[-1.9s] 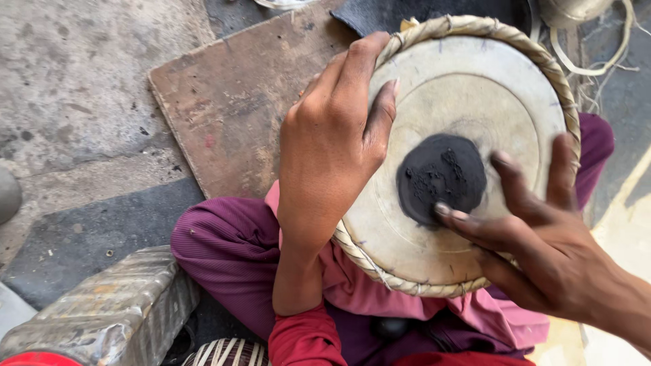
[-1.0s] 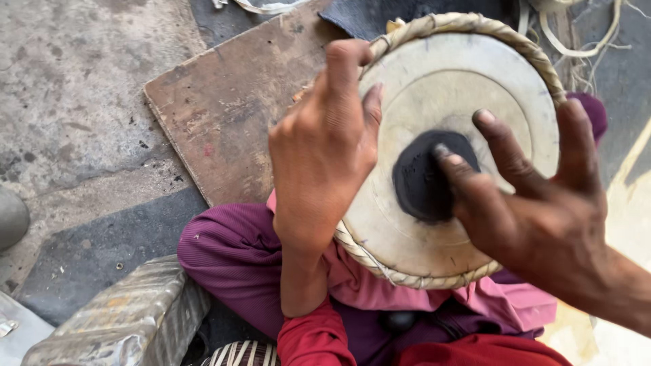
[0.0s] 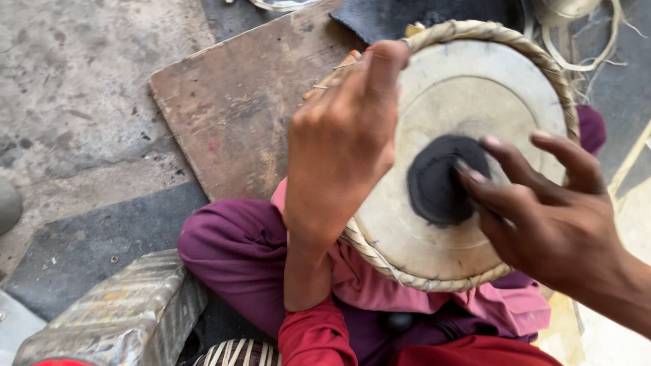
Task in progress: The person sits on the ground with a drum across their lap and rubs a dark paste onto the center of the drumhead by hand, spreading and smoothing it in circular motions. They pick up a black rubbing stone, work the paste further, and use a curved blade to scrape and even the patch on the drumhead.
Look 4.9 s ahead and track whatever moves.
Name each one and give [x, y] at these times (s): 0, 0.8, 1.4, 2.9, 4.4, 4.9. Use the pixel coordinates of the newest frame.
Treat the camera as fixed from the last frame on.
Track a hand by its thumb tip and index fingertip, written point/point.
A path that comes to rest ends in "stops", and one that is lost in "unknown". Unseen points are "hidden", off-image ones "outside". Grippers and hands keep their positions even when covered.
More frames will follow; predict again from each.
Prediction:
drum with black center patch: [454, 157] [456, 157] [455, 156] [456, 158] [458, 125] [457, 127]
left hand: [382, 91]/[395, 60] [375, 87]/[388, 72] [368, 85]/[380, 73] [368, 83]/[366, 71] [379, 99]/[346, 32] [380, 100]/[346, 34]
right hand: [484, 199]/[472, 174] [463, 214]/[442, 198] [464, 215]/[439, 198] [495, 206]/[511, 179] [472, 206]/[462, 174] [480, 184]/[474, 153]

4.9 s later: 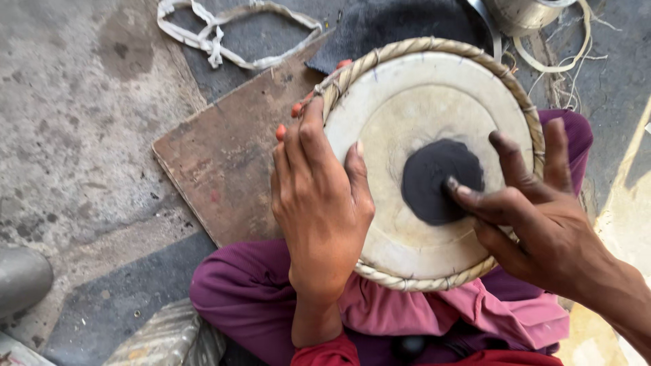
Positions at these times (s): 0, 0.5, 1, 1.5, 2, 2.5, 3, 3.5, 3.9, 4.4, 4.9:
drum with black center patch: [427, 165] [429, 164] [409, 161] [412, 161] [414, 162] [420, 160] [417, 161] [415, 161] [412, 154] [421, 173] [421, 172]
left hand: [355, 147]/[312, 100] [353, 147]/[311, 100] [273, 206]/[260, 225] [350, 145]/[315, 88] [347, 144]/[321, 110] [351, 146]/[336, 119] [350, 151]/[339, 117] [347, 147]/[342, 115] [333, 139]/[319, 107] [361, 150]/[336, 82] [361, 140]/[338, 80]
right hand: [466, 209]/[453, 182] [457, 191]/[439, 175] [530, 134]/[546, 100] [448, 191]/[434, 175] [461, 206]/[443, 183] [463, 195]/[455, 166] [455, 174]/[451, 151] [442, 173]/[429, 158] [495, 161]/[511, 133] [474, 178]/[453, 165] [463, 202]/[440, 194]

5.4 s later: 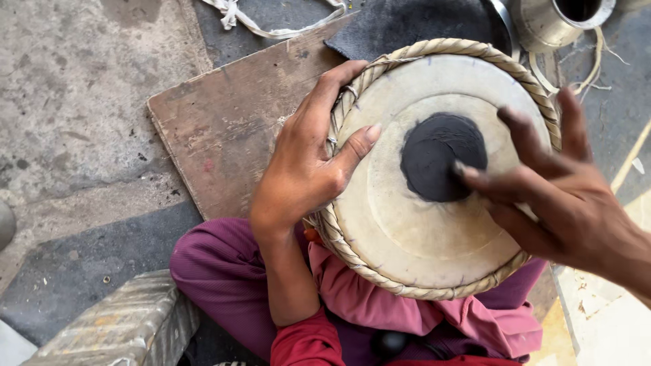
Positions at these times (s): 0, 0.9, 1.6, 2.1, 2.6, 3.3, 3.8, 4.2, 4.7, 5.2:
drum with black center patch: [442, 169] [442, 169] [443, 168] [440, 170] [443, 171] [446, 170] [445, 169] [436, 153] [449, 142] [450, 144]
left hand: [380, 131]/[362, 66] [375, 131]/[355, 65] [376, 131]/[358, 63] [376, 130]/[360, 65] [376, 132]/[360, 67] [373, 132]/[358, 68] [375, 132]/[361, 65] [335, 128]/[310, 107] [368, 103]/[351, 44] [365, 105]/[354, 45]
right hand: [475, 189]/[453, 169] [458, 225]/[449, 204] [459, 214]/[451, 191] [473, 201]/[468, 175] [472, 179]/[466, 146] [470, 192]/[464, 169] [478, 174]/[478, 147] [558, 160]/[556, 138] [443, 189]/[425, 170] [451, 199]/[432, 176]

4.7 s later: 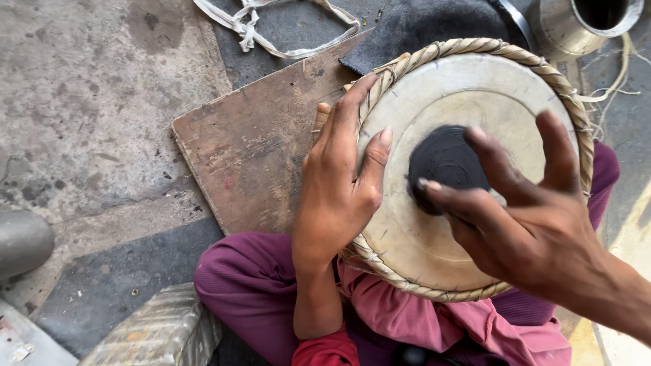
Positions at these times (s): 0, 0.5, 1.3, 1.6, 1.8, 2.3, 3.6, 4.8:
left hand: [386, 130]/[368, 74] [382, 132]/[371, 75] [381, 130]/[367, 76] [385, 129]/[367, 74] [383, 134]/[367, 77] [361, 148]/[309, 102] [386, 135]/[355, 80] [391, 139]/[361, 80]
right hand: [462, 210]/[444, 192] [471, 222]/[451, 200] [461, 222]/[451, 201] [450, 195]/[440, 170] [480, 196]/[489, 171] [511, 214]/[507, 186] [458, 223]/[448, 206] [485, 179]/[484, 165]

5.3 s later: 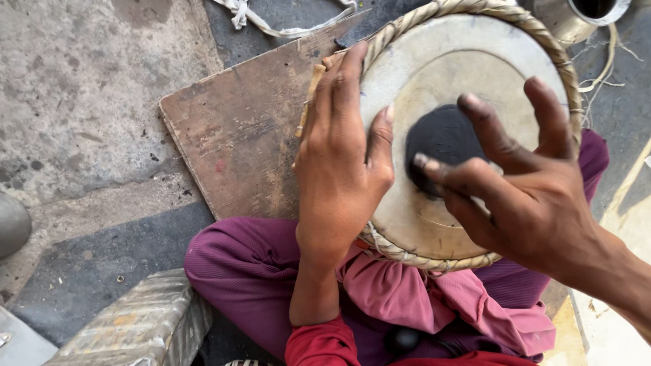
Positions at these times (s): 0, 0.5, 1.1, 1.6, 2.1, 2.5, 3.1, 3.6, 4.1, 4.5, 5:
drum with black center patch: [462, 136] [461, 135] [458, 134] [459, 135] [461, 136] [460, 135] [465, 133] [461, 134] [442, 136] stops
left hand: [382, 111]/[352, 50] [384, 112]/[354, 48] [393, 115]/[357, 74] [387, 111]/[360, 77] [384, 110]/[356, 81] [388, 112]/[366, 91] [390, 109]/[367, 89] [390, 120]/[369, 94] [364, 126]/[274, 91] [396, 128]/[327, 58] [391, 120]/[340, 95]
right hand: [457, 188]/[450, 177] [462, 191]/[466, 172] [474, 169]/[478, 150] [463, 174]/[468, 164] [456, 203]/[470, 187] [469, 172]/[473, 162] [454, 202]/[456, 193] [520, 172]/[537, 155] [510, 191]/[501, 174] [463, 224]/[448, 199] [479, 184]/[474, 158]

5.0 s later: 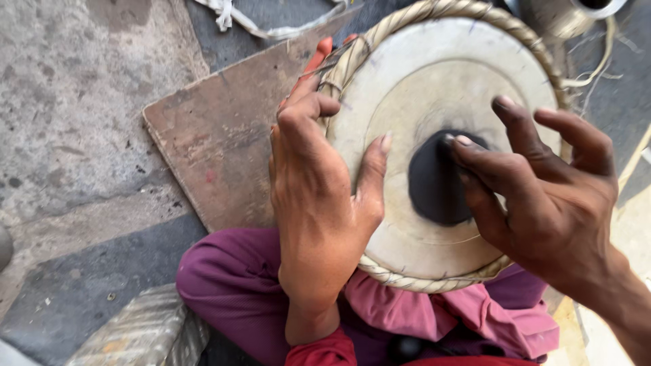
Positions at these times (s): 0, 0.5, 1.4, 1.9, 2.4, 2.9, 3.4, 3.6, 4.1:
drum with black center patch: [444, 145] [445, 171] [422, 178] [400, 147] [362, 155] [416, 182] stops
curved metal scraping blade: [512, 7] [512, 7] [512, 7] [512, 7] [537, 14] outside outside outside outside
left hand: [385, 130]/[330, 107] [390, 183]/[355, 153] [385, 228]/[341, 207] [342, 186]/[317, 163] [320, 226]/[300, 225] outside outside/[648, 291] [636, 279]/[593, 276] [592, 269]/[559, 265]
right hand: [480, 191]/[474, 164] [476, 306]/[500, 233] [471, 275]/[477, 237] [541, 90]/[544, 71] [524, 34]/[546, 27] [641, 265]/[638, 241] outside/[623, 222] [629, 290]/[590, 237] [626, 285]/[637, 225]

